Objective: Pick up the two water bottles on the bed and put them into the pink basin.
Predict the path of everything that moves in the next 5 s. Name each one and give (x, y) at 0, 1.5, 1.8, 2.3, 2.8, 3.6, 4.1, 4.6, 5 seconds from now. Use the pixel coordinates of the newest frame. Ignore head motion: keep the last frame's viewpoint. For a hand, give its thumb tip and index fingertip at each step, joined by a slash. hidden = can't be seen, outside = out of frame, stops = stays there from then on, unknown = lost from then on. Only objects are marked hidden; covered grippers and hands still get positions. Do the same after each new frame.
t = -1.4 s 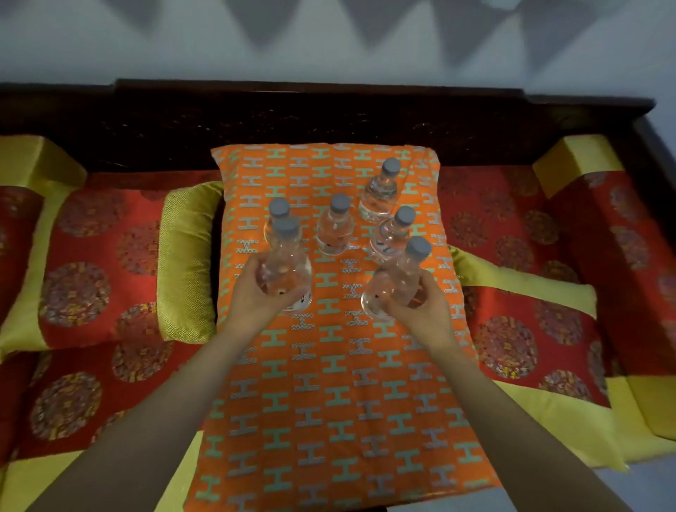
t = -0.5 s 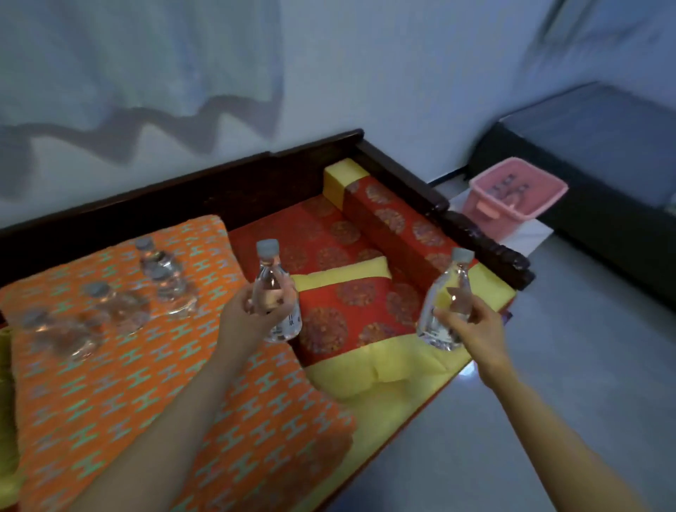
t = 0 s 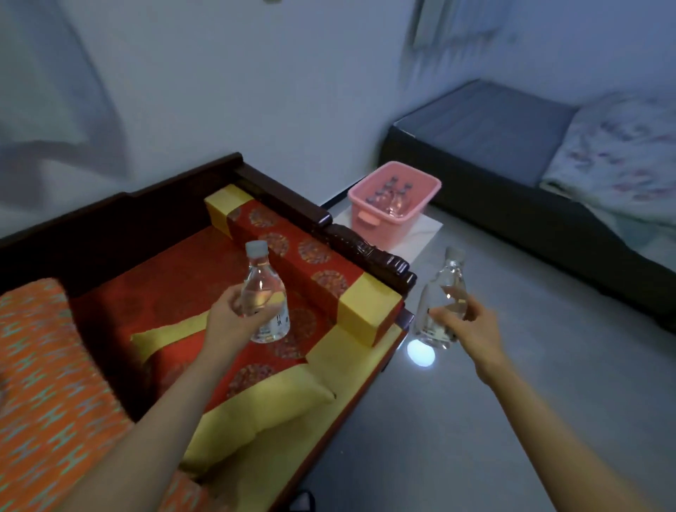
clear water bottle with gray cap: (264, 296) (413, 175) (396, 180) (393, 202) (385, 215) (383, 222) (385, 215) stops
clear water bottle with gray cap: (441, 302) (473, 156) (442, 156) (408, 191) (398, 207) (393, 212) (396, 206) stops
left hand: (280, 308)/(263, 291) (429, 177)/(410, 170) (412, 179)/(388, 175) (406, 203)/(387, 196) (392, 213)/(379, 210) (390, 217)/(376, 216) (390, 210)/(388, 208) (392, 204)/(380, 196) (383, 150)/(375, 152)
right hand: (431, 313)/(442, 292) (475, 162)/(473, 153) (443, 161)/(439, 151) (415, 196)/(404, 185) (404, 208)/(392, 202) (399, 212)/(386, 204) (402, 202)/(395, 202) (404, 189)/(392, 184) (407, 148)/(399, 143)

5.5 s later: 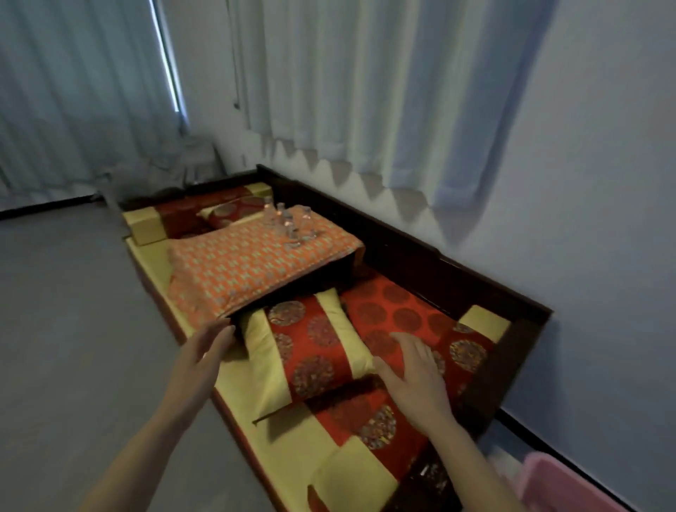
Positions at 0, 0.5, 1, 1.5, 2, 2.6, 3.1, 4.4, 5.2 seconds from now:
clear water bottle with gray cap: hidden (264, 213) (264, 213) (264, 213) (264, 213) (264, 213) (262, 216) (219, 207) (236, 326)
clear water bottle with gray cap: hidden (276, 220) (276, 220) (276, 220) (276, 220) (275, 220) (272, 218) (183, 224) (74, 483)
left hand: (231, 329)/(237, 324) (51, 270)/(54, 260) (105, 200)/(105, 194) (157, 184)/(161, 180) (218, 189)/(225, 186) (257, 215)/(266, 206) (256, 217)/(264, 209) (208, 206)/(212, 200) (209, 333)/(233, 317)
right hand: (374, 355)/(388, 327) (209, 280)/(230, 256) (206, 218)/(221, 205) (210, 204)/(226, 196) (238, 204)/(259, 201) (265, 219)/(286, 217) (263, 215)/(277, 214) (178, 222)/(183, 221) (84, 450)/(75, 488)

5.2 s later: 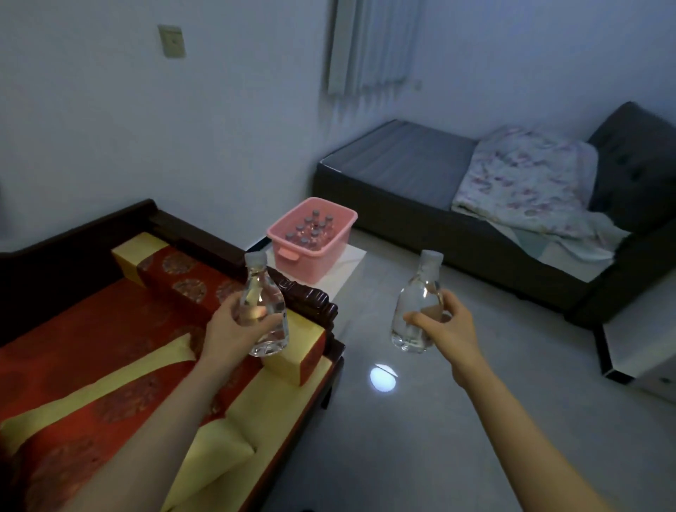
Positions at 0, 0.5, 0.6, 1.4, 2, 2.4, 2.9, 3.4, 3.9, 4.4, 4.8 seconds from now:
clear water bottle with gray cap: (262, 307) (322, 217) (329, 206) (335, 189) (325, 191) (331, 207) (334, 218) (333, 224) (332, 227) (332, 224) (340, 202)
clear water bottle with gray cap: (417, 305) (420, 215) (421, 204) (385, 165) (348, 173) (341, 195) (340, 211) (337, 209) (337, 210) (338, 203) (346, 196)
left hand: (280, 319)/(261, 299) (331, 229)/(316, 219) (337, 219)/(323, 209) (337, 202)/(317, 195) (332, 206)/(315, 199) (339, 220)/(322, 214) (339, 229)/(328, 224) (337, 231)/(330, 231) (333, 237)/(331, 235) (332, 235)/(329, 231) (286, 174)/(272, 173)
right hand: (404, 318)/(419, 298) (410, 231)/(420, 216) (412, 222)/(421, 208) (380, 185)/(378, 170) (349, 192)/(344, 185) (348, 214)/(333, 208) (346, 225)/(336, 225) (343, 225)/(335, 224) (341, 224)/(338, 226) (342, 217)/(340, 219) (307, 173)/(299, 164)

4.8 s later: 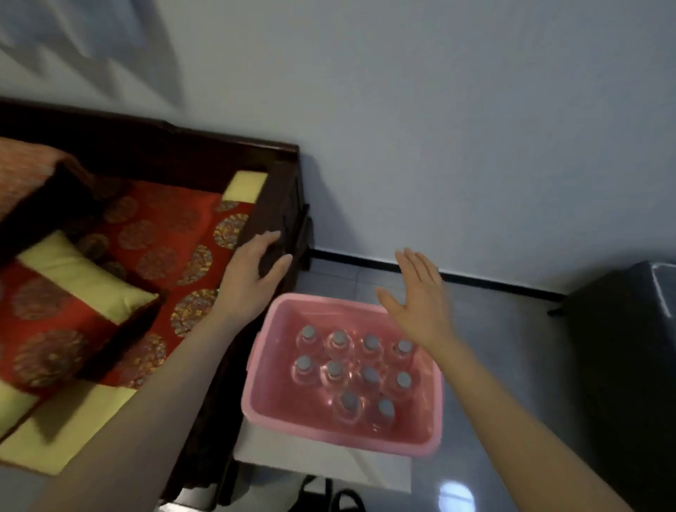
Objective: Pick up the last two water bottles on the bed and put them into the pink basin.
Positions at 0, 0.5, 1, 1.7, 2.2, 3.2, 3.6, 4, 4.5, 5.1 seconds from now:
left hand: (287, 260)/(279, 236) outside unknown
right hand: (380, 287)/(401, 254) outside outside outside outside outside outside outside outside outside

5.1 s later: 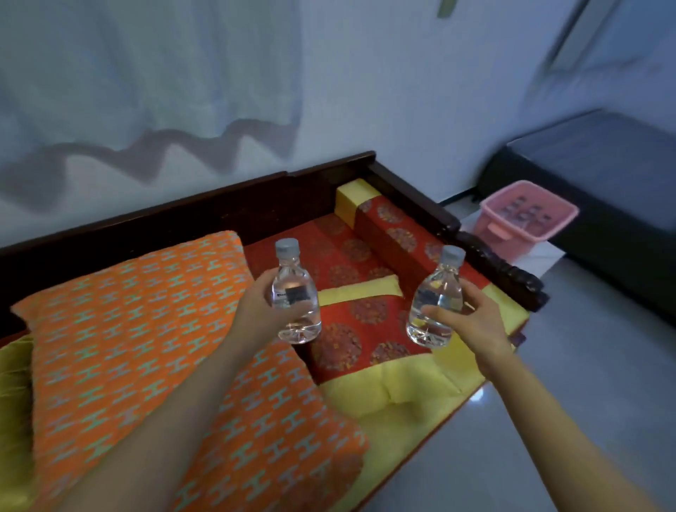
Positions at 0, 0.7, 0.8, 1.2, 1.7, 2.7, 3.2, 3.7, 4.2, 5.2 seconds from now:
clear water bottle with gray cap: (295, 295) (561, 288) (577, 278) (593, 235) (596, 195) (549, 191) (539, 214) (545, 212) (536, 226) (522, 241)
clear water bottle with gray cap: (436, 299) outside outside outside outside (579, 185) (546, 222) (535, 233) stops
left hand: (310, 307)/(300, 278) (590, 304)/(579, 274) (606, 292)/(598, 264) (618, 244)/(602, 222) (619, 199)/(605, 181) (568, 188)/(547, 178) (556, 211)/(538, 204) (552, 213)/(552, 198) (541, 220)/(537, 220) (525, 234)/(523, 238)
right hand: (423, 315)/(436, 284) outside outside outside outside (587, 183)/(577, 175) (554, 219)/(547, 215) (544, 227)/(542, 228) (545, 223)/(539, 225) (542, 225)/(545, 224)

